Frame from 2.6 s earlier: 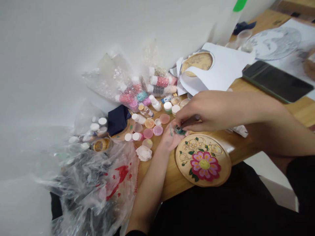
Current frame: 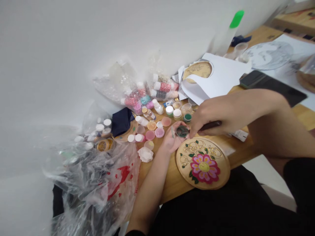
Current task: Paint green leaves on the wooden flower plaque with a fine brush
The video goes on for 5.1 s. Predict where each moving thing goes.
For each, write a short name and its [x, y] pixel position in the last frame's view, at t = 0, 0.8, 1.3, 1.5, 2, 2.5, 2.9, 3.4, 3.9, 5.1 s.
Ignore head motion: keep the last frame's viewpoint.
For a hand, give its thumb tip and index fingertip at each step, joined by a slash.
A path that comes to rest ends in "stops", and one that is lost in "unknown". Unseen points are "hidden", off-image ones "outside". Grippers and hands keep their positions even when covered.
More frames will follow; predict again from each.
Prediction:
dark-handled fine brush: [207, 127] [206, 125] [205, 122] [206, 123] [200, 123] [205, 132] [203, 125] [194, 131] [198, 128] [220, 121]
small clear cup of green paint: [181, 131] [182, 131] [181, 132] [181, 132] [180, 131] [181, 132] [179, 130] [178, 133] [179, 131] [190, 133]
left hand: [182, 119]/[184, 126] [181, 121]/[184, 125] [181, 120]/[183, 126] [181, 120]/[183, 126] [181, 118]/[181, 126] [182, 120]/[183, 126] [182, 119]/[181, 127] [180, 120]/[186, 125] [178, 119]/[187, 120] [171, 112]/[193, 127]
right hand: [196, 136]/[192, 142] [196, 133]/[191, 142] [194, 129]/[188, 139] [195, 131]/[189, 140] [195, 130]/[185, 138] [196, 137]/[186, 142] [194, 130]/[191, 130] [185, 136]/[177, 128] [186, 133]/[178, 129] [209, 132]/[189, 132]

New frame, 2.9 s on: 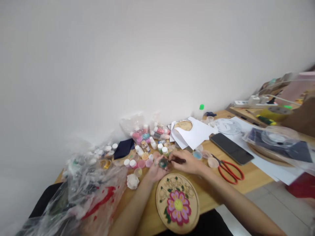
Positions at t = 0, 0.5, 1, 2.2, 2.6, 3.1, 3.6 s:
dark-handled fine brush: [177, 159] [173, 165] [175, 162] [185, 157] [184, 157] [181, 160] [181, 161]
small clear cup of green paint: [163, 163] [163, 166] [164, 164] [168, 164] [169, 166] [167, 165] [165, 164]
left hand: [166, 154]/[165, 160] [166, 156]/[170, 160] [165, 154]/[171, 156] [159, 146]/[172, 161] [156, 166]/[157, 170] outside/[157, 207] outside/[163, 200]
right hand: [171, 162]/[170, 162] [165, 166]/[162, 161] [166, 164]/[162, 161] [174, 160]/[168, 163] [171, 160]/[168, 162] [169, 161]/[169, 164] [169, 162]/[167, 164]

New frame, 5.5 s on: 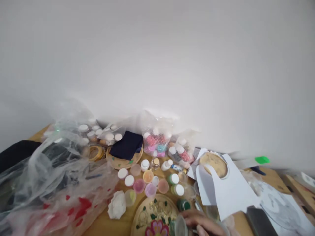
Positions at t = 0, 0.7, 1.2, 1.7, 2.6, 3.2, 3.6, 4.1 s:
dark-handled fine brush: hidden outside outside [198, 220] outside outside outside outside
small clear cup of green paint: hidden outside outside [165, 205] [161, 208] [159, 202] [159, 202] [158, 205]

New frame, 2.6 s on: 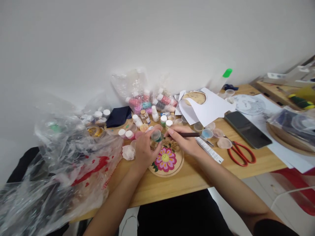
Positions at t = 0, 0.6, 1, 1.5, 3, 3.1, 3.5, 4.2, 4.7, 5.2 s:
dark-handled fine brush: [185, 134] [182, 138] [181, 138] [181, 139] [202, 116] [203, 117] [206, 116] [199, 119] [198, 120] [195, 124]
small clear cup of green paint: [156, 136] [154, 135] [155, 135] [156, 137] [155, 133] [154, 132] [147, 129] [124, 167] [130, 161] [132, 163]
left hand: [159, 140]/[156, 131] [157, 139]/[153, 131] [157, 140]/[155, 130] [157, 140]/[155, 133] [155, 137]/[154, 128] [154, 136]/[154, 127] [149, 134]/[143, 123] [129, 169]/[122, 162] [135, 160]/[128, 156] [138, 162]/[129, 156]
right hand: [167, 129]/[166, 139] [167, 135]/[166, 139] [166, 135]/[167, 140] [166, 136]/[166, 140] [189, 108]/[184, 117] [192, 107]/[185, 116] [194, 106]/[187, 115] [185, 110]/[183, 119] [185, 113]/[181, 121] [181, 118]/[177, 124]

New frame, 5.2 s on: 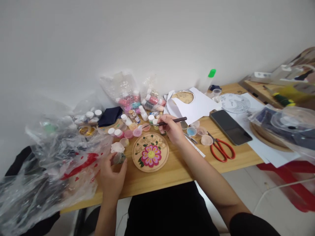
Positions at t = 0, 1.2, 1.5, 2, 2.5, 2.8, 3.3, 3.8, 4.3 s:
dark-handled fine brush: [170, 121] [133, 182] [115, 177] stops
small clear cup of green paint: [118, 159] [100, 200] [106, 199] [99, 205] [118, 186] [120, 167] [126, 163] stops
left hand: [125, 158]/[117, 152] [106, 197]/[104, 188] [110, 197]/[108, 189] [106, 198]/[101, 194] [122, 181]/[118, 176] [126, 167]/[117, 160] [128, 164]/[125, 153] [136, 143]/[135, 138] [143, 127]/[142, 127]
right hand: [160, 116]/[159, 122] [132, 171]/[129, 168] [127, 169]/[127, 165] [117, 166]/[118, 163] [162, 123]/[160, 120] [171, 114]/[168, 111] [171, 119]/[166, 117] [170, 119]/[165, 118] [169, 120]/[163, 120]

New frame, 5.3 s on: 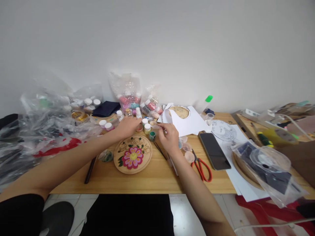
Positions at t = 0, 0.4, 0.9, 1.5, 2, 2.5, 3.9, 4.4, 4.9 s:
small jar of dark green pigment: [152, 136] [152, 136] [152, 136] [152, 136] [152, 134] [152, 132] [149, 134] [148, 134] [112, 153]
white jar cap: hidden hidden hidden [154, 127] [160, 122] [160, 122] [152, 131] [151, 131] [111, 150]
left hand: [136, 125]/[138, 126] [135, 123]/[137, 123] [134, 121]/[135, 121] [154, 129]/[159, 125] [152, 136]/[151, 129] [152, 134]/[151, 130] [153, 143]/[153, 132] [151, 142]/[152, 131] [112, 164]/[116, 150]
right hand: [161, 128]/[155, 126] [161, 128]/[156, 127] [158, 128]/[155, 124] [152, 131]/[152, 124] [158, 125]/[159, 121] [158, 124]/[158, 123] [149, 135]/[147, 127] [151, 134]/[148, 129] [105, 160]/[105, 151]

